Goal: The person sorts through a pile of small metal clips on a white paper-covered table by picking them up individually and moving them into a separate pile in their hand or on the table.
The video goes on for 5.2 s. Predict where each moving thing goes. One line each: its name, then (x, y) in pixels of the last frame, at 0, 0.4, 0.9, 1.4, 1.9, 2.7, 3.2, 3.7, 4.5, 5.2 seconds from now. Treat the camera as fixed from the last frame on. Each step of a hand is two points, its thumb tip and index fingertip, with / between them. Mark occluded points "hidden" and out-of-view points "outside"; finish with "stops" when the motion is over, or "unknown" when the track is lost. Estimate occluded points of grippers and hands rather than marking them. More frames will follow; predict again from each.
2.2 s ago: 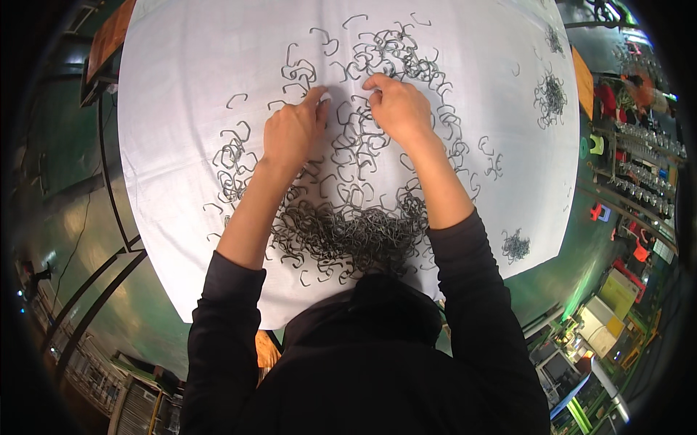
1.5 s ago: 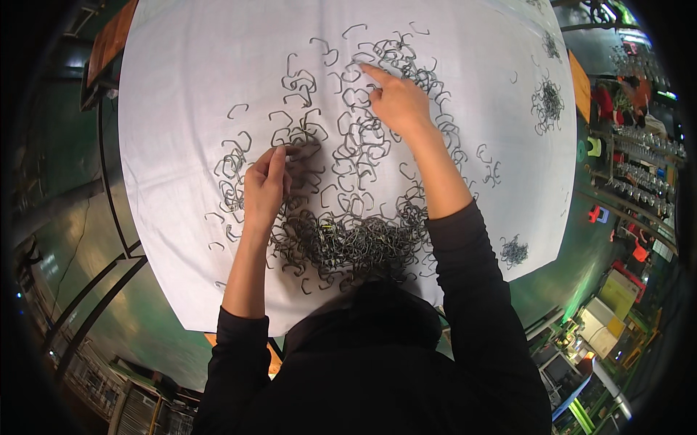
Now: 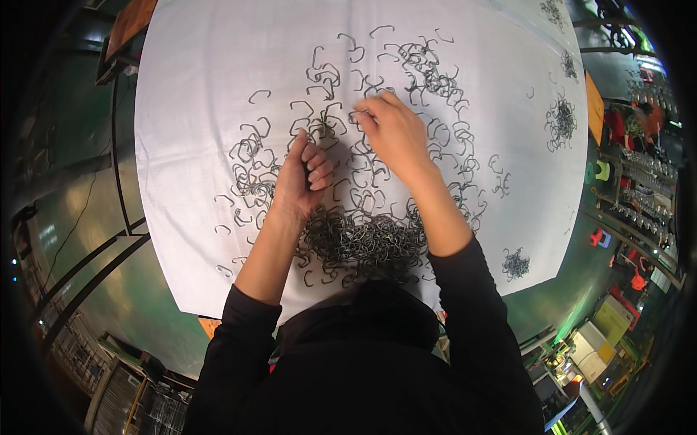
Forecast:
handful of metal clips: (307, 174) (279, 178) (294, 177) (304, 183) (320, 172) (293, 184) (312, 170) (311, 175) (313, 171) (303, 175)
left hand: (300, 130)/(304, 157) (270, 142)/(283, 160) (286, 149)/(295, 154) (298, 142)/(300, 170) (312, 140)/(329, 152) (289, 142)/(288, 172) (300, 136)/(324, 141) (304, 138)/(311, 161) (308, 140)/(321, 156) (294, 142)/(311, 157)
right hand: (360, 116)/(360, 109) (316, 83)/(321, 81) (373, 143)/(380, 114) (387, 86)/(387, 81) (388, 123)/(387, 123) (444, 105)/(444, 86) (359, 108)/(364, 102) (402, 134)/(409, 112) (398, 86)/(406, 65) (416, 75)/(409, 67)

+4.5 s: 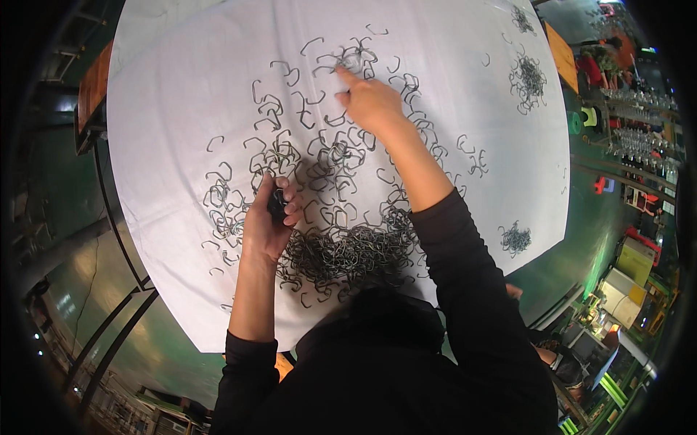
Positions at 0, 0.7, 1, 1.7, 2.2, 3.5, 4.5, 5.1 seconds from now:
handful of metal clips: (277, 203) (269, 210) (271, 205) (281, 172) (297, 176) (295, 184) (285, 207) (292, 203)
left hand: (265, 175)/(280, 187) (253, 180)/(271, 191) (257, 175)/(276, 185) (263, 145)/(287, 143) (288, 143)/(302, 162) (287, 156)/(302, 163) (273, 171)/(284, 191) (275, 169)/(292, 188)
right hand: (340, 96)/(344, 72) (355, 79)/(347, 73) (341, 79)/(344, 74) (323, 85)/(325, 81) (308, 145)/(302, 147) (371, 83)/(371, 81) (333, 131)/(341, 127) (375, 145)/(375, 132)

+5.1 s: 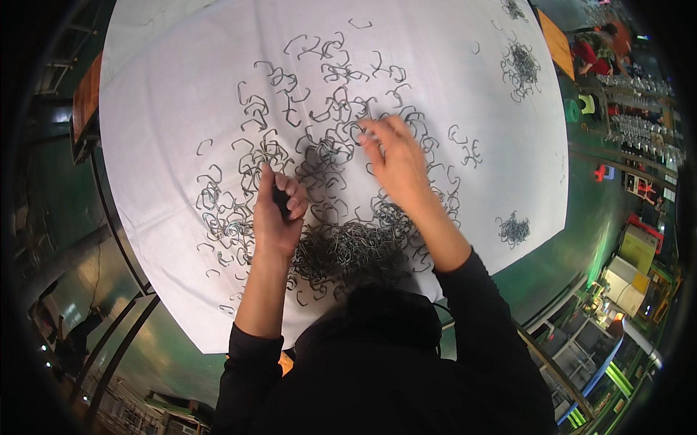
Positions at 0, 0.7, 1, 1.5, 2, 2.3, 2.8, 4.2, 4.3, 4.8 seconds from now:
large pile of metal clips: (346, 248) (346, 248) (346, 248) (346, 248) (346, 248) (346, 248) (346, 248) (333, 228) (335, 234) (335, 238)
handful of metal clips: (281, 201) (452, 247) (521, 229) hidden hidden hidden hidden hidden hidden hidden
left hand: (263, 168)/(280, 187) (433, 285)/(436, 272) (244, 277)/(255, 261) (194, 303)/(182, 296) (240, 296)/(216, 288) (230, 294)/(210, 285) (214, 300)/(194, 295) (306, 100)/(305, 70) (306, 150)/(308, 118) (218, 169)/(205, 141)
right hand: (364, 139)/(363, 126) (470, 225)/(462, 220) (530, 216)/(525, 215) (489, 239)/(503, 224) (471, 241)/(482, 225) (442, 267)/(460, 251) (451, 257)/(457, 255) (320, 99)/(316, 68) (325, 148)/(316, 115) (405, 142)/(406, 113)

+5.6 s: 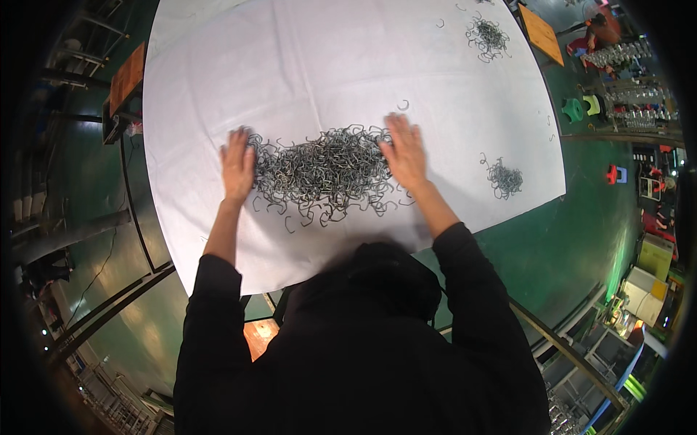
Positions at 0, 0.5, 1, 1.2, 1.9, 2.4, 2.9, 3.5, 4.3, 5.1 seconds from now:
small pile of metal clips: (504, 178) (504, 178) (504, 178) (504, 178) (504, 178) (496, 173) (493, 175) (489, 174) (473, 172) (501, 147)
left hand: (248, 149)/(244, 131) (262, 176)/(282, 168) (251, 179)/(238, 164) (300, 172)/(287, 151) (355, 213)/(370, 198) (430, 178)/(435, 155) (470, 157)/(456, 129) (463, 191)/(466, 169) (467, 175)/(467, 164) (465, 132)/(479, 137)
right hand: (381, 142)/(389, 118) (372, 111)/(372, 99) (417, 163)/(429, 147) (352, 173)/(367, 148) (440, 192)/(460, 172) (499, 182)/(522, 169) (480, 205)/(496, 170) (485, 199)/(499, 163) (472, 180)/(476, 165) (496, 150)/(495, 145)

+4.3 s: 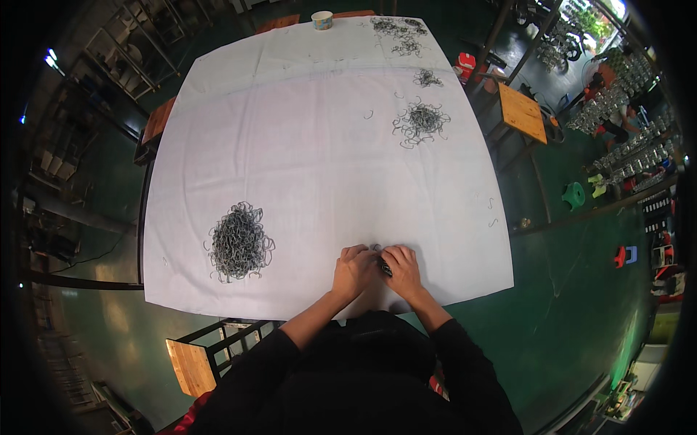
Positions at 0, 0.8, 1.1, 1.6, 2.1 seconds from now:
small pile of metal clips: (380, 261) (399, 234) (393, 245) (357, 242) (332, 250)
left hand: (370, 263)/(372, 252) (371, 220)/(393, 227) (383, 227)/(405, 225) (350, 225)/(362, 222) (328, 232)/(340, 228)
right hand: (381, 269)/(382, 253) (386, 236)/(390, 232) (381, 248)/(386, 237) (399, 229)/(400, 221) (379, 252)/(383, 249)

